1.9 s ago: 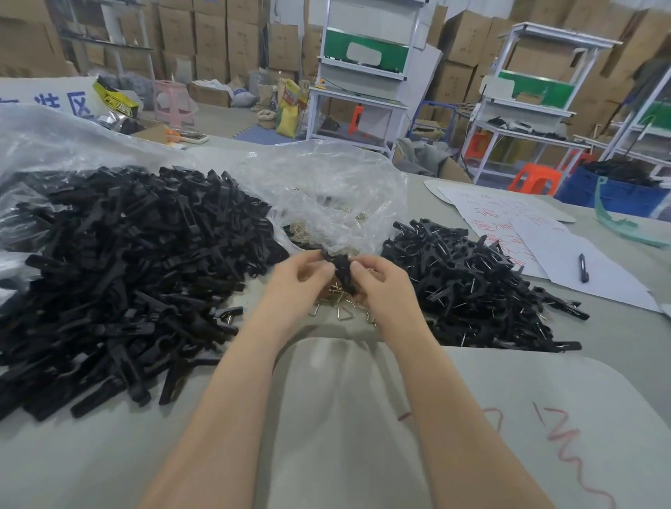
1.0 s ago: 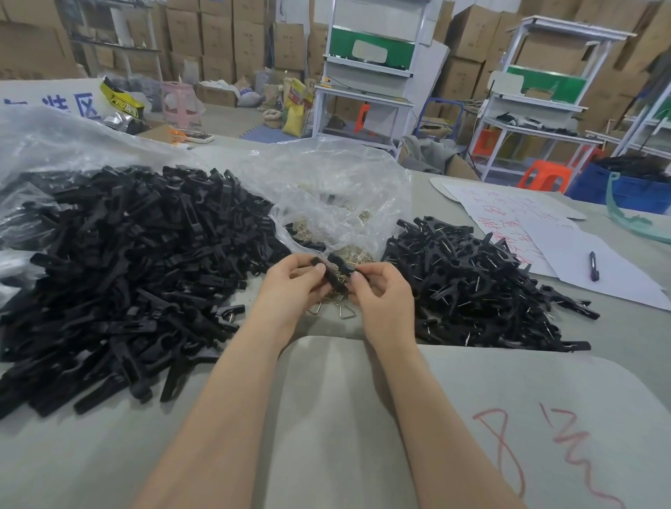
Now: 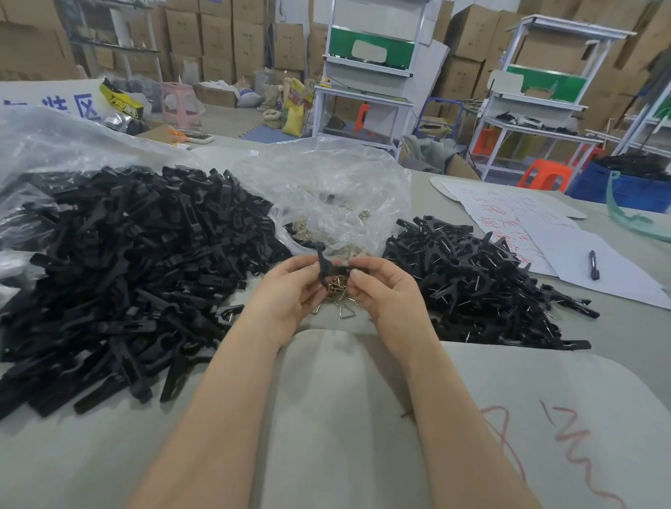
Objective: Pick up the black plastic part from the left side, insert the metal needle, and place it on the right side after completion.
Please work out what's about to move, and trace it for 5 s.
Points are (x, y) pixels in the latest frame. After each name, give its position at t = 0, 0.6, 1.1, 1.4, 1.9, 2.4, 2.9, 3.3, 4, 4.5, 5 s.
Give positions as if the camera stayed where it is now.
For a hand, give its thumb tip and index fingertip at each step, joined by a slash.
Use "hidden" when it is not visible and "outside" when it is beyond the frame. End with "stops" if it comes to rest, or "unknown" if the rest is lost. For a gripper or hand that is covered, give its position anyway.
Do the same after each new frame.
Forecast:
black plastic clip: (329, 267) (330, 274) (348, 274) (342, 275) (342, 272) (338, 269) (343, 272) (273, 230) (266, 238) (262, 236) (314, 243)
left hand: (319, 267)/(324, 258) (321, 257)/(329, 268) (339, 255)/(345, 281) (335, 257)/(336, 272) (331, 262)/(343, 264) (326, 267)/(334, 264) (353, 281)/(342, 269) (269, 230)/(277, 230) (267, 234)/(272, 244) (266, 235)/(274, 241) (320, 257)/(312, 256)
right hand: (350, 275)/(345, 263) (350, 280)/(342, 273) (358, 281)/(350, 273) (355, 283)/(346, 275) (355, 277)/(348, 272) (351, 277)/(345, 270) (358, 275)/(353, 268) (317, 293)/(322, 290) (311, 292)/(312, 288) (323, 285)/(319, 278) (369, 267)/(363, 268)

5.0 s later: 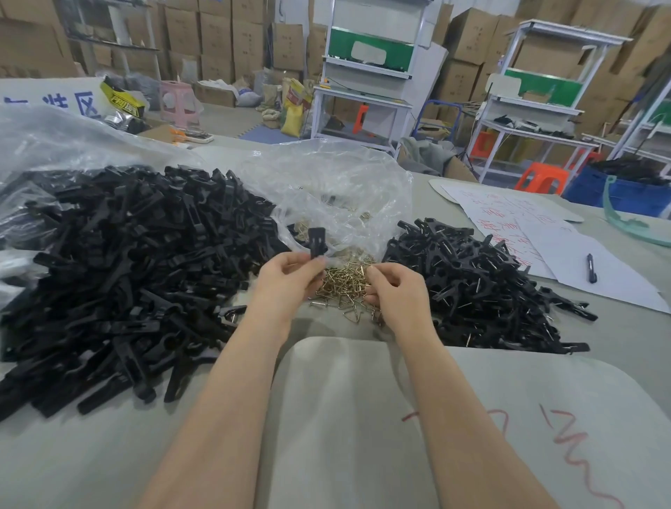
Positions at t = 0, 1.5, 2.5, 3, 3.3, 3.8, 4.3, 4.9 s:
black plastic clip: (317, 245) (350, 283) (369, 291) (363, 271) (361, 265) hidden hidden hidden
black plastic clip: hidden hidden hidden hidden hidden (196, 221) (196, 222) (331, 257)
left hand: (322, 258)/(314, 257) (343, 292)/(349, 274) (373, 301)/(362, 292) (368, 286)/(358, 280) (352, 282)/(350, 242) (205, 242)/(206, 234) (211, 244)/(203, 228) (344, 261)/(337, 267)
right hand: (371, 269)/(365, 269) (372, 276)/(370, 276) (362, 273)/(339, 303) (370, 247)/(339, 287) (356, 262)/(357, 268) (300, 257)/(289, 243) (258, 269)/(257, 262) (335, 276)/(341, 263)

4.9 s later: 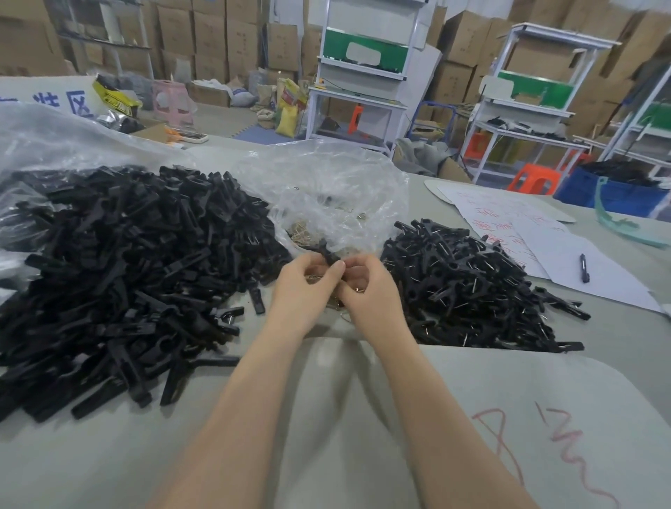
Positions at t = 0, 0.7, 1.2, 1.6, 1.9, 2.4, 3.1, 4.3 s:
black plastic clip: (328, 257) (346, 266) (338, 267) (337, 261) (337, 262) (336, 264) (312, 239) (314, 244)
left hand: (341, 262)/(334, 268) (345, 284)/(345, 280) (333, 279)/(336, 270) (332, 272)/(333, 261) (335, 270)/(333, 262) (332, 268)/(332, 266) (307, 250)/(307, 246) (312, 253)/(317, 252)
right hand: (332, 277)/(338, 264) (364, 261)/(369, 262) (341, 277)/(336, 258) (345, 272)/(340, 261) (350, 270)/(344, 259) (347, 271)/(343, 261) (341, 301)/(357, 298) (363, 271)/(357, 271)

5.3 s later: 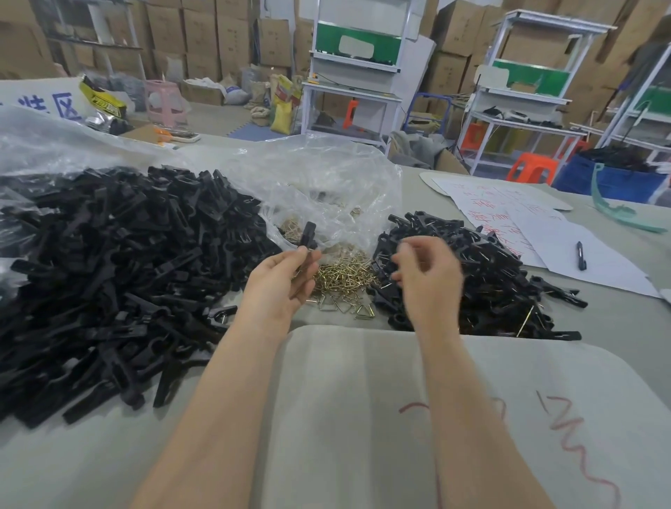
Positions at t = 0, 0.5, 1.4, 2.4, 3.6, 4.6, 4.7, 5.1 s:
black plastic clip: (307, 239) (303, 239) (309, 240) (332, 262) (362, 270) (360, 282) (355, 282) (415, 214)
bent metal needle: hidden hidden (360, 268) (357, 246) (371, 260) (369, 272) (365, 272) hidden
left hand: (306, 250)/(305, 250) (304, 252)/(302, 250) (311, 253)/(307, 250) (331, 273)/(328, 259) (361, 285)/(355, 271) (365, 293)/(364, 276) (359, 290)/(358, 271) (329, 253)/(311, 229)
right hand: (402, 248)/(399, 241) (353, 277)/(351, 280) (367, 275)/(357, 259) (361, 242)/(362, 251) (366, 260)/(341, 283) (358, 275)/(337, 291) (357, 268)/(334, 291) (393, 213)/(402, 214)

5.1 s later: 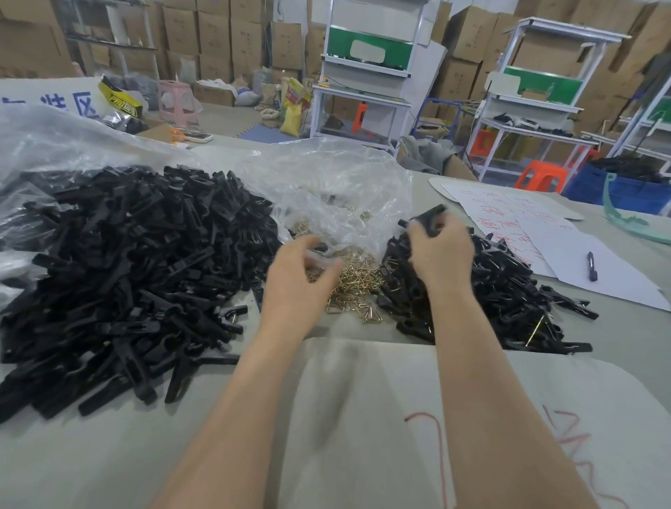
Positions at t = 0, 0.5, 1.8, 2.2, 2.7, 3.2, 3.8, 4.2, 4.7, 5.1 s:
black plastic clip: hidden hidden (342, 257) (348, 274) (358, 283) (375, 288) (342, 269) stops
left hand: (340, 256)/(323, 232) (219, 247)/(216, 234) (324, 270)/(331, 260) (324, 255)/(328, 249) (345, 282)/(356, 272) (305, 279)/(312, 285) (340, 279)/(342, 271) (343, 277)/(343, 269) (343, 280)/(342, 269) (346, 276)/(347, 262)
right hand: (405, 218)/(413, 219) (257, 288)/(259, 256) (342, 278)/(334, 274) (351, 275)/(357, 275) (357, 265)/(351, 267) (375, 269)/(375, 267) (350, 276)/(349, 265) (357, 276)/(345, 264) stops

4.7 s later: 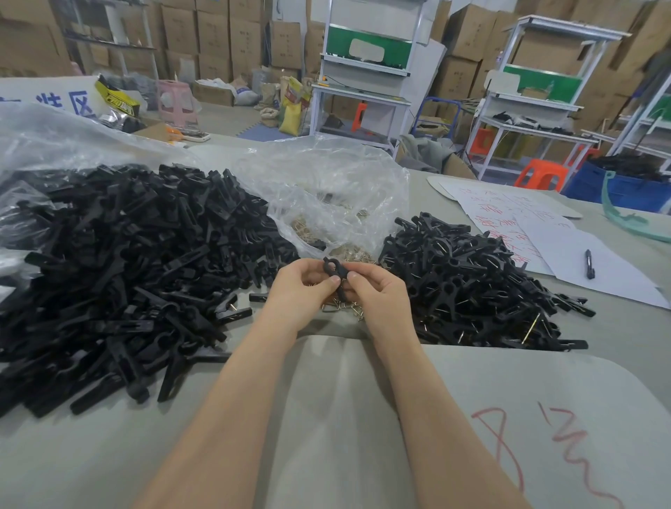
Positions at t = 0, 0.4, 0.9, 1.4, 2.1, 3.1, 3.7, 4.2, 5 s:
black plastic clip: (337, 272) (339, 269) (353, 272) (302, 239) (333, 250) (351, 279) (352, 278) (365, 269) (364, 262)
bent metal needle: hidden hidden hidden (329, 304) (363, 261) (359, 269) (364, 273) (375, 258) (370, 253)
left hand: (338, 278)/(337, 267) (341, 274)/(342, 260) (345, 266)/(349, 256) (292, 241)/(300, 244) (323, 258)/(326, 257) (347, 289)/(346, 277) (351, 291)/(349, 279) (366, 279)/(365, 264) (371, 271)/(360, 266)
right hand: (349, 275)/(340, 263) (353, 274)/(340, 260) (357, 267)/(343, 264) (321, 305)/(327, 295) (367, 261)/(363, 262) (362, 264)/(363, 271) (365, 268)/(365, 275) (374, 248)/(346, 272) (372, 240)/(330, 269)

